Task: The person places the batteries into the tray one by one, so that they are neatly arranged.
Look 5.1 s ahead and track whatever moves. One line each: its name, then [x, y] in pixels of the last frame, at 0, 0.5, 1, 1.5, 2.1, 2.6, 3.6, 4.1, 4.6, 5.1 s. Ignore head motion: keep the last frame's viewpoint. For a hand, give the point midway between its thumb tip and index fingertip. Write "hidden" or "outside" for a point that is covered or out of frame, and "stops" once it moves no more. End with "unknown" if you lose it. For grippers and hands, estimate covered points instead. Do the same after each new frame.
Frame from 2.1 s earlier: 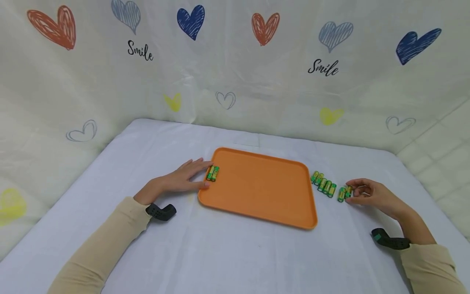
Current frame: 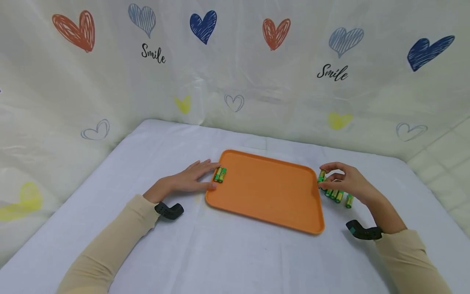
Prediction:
green and yellow battery: [322, 176] [305, 171] [292, 168] [279, 167] [261, 167] [252, 169] [234, 175] [225, 176] stops
right hand: [328, 177] [312, 172] [298, 168] [284, 168] [267, 168] [257, 170] [239, 176] [234, 174] [233, 171] [237, 171]

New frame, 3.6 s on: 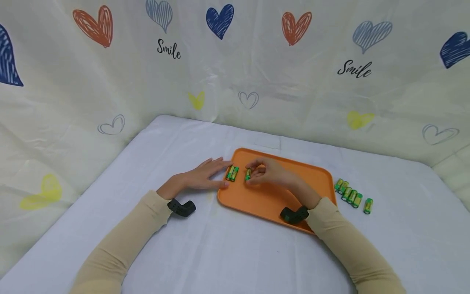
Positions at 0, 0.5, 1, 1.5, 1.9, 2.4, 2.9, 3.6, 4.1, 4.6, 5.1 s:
green and yellow battery: [248, 174] [239, 175] stops
right hand: [253, 176] [247, 173] [247, 171] [251, 170] [251, 171] [251, 171] [260, 172] [279, 171] [293, 171] [309, 172] [326, 175]

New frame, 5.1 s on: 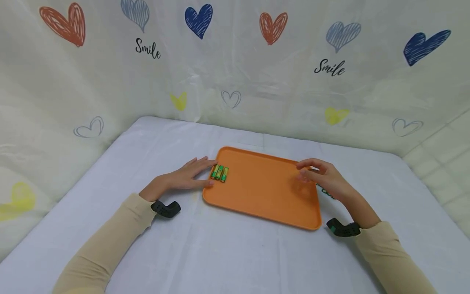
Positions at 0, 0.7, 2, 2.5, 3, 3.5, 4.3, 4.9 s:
green and yellow battery: [347, 196] [347, 196] [348, 194] [348, 193] [346, 189] [336, 183] [313, 176] [298, 173]
right hand: [306, 170] [334, 179] [354, 194] [353, 193] [351, 188] [341, 183] [319, 176] [305, 173]

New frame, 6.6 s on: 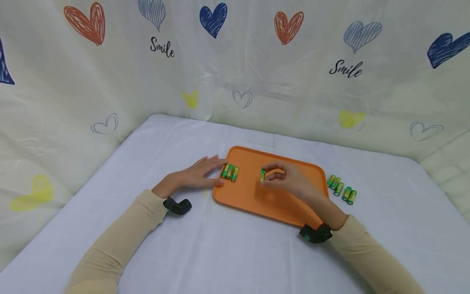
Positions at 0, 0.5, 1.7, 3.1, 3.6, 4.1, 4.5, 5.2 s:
green and yellow battery: [262, 176] [254, 177] [241, 173] stops
right hand: [268, 177] [260, 176] [247, 173] [256, 178] [267, 182] [283, 189] [299, 190] [331, 195]

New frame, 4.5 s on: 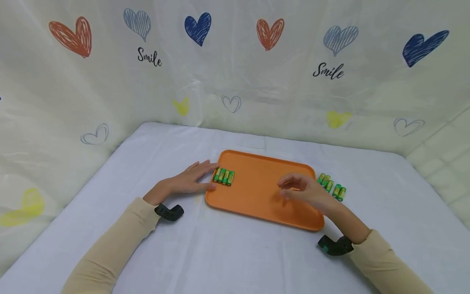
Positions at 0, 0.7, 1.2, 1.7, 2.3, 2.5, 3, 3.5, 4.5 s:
green and yellow battery: [342, 194] [342, 194] [342, 194] [342, 194] [340, 193] [341, 193] [341, 194] [339, 191] [314, 180]
right hand: [287, 190] [317, 193] [339, 193] [349, 191] [346, 192] [346, 193] [346, 194] [344, 190] [320, 179]

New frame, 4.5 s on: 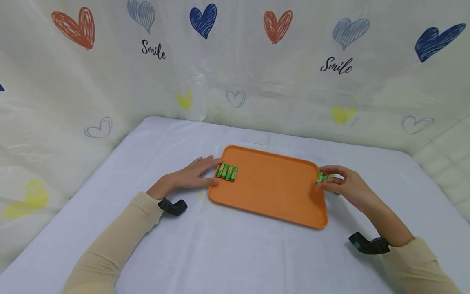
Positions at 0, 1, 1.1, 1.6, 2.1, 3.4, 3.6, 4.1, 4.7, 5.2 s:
green and yellow battery: [319, 177] [292, 166] [289, 165] [274, 164] [257, 165] [237, 174] stops
right hand: [326, 177] [298, 165] [296, 165] [280, 163] [263, 165] [244, 173] [244, 172] [249, 170] [263, 165] [276, 167]

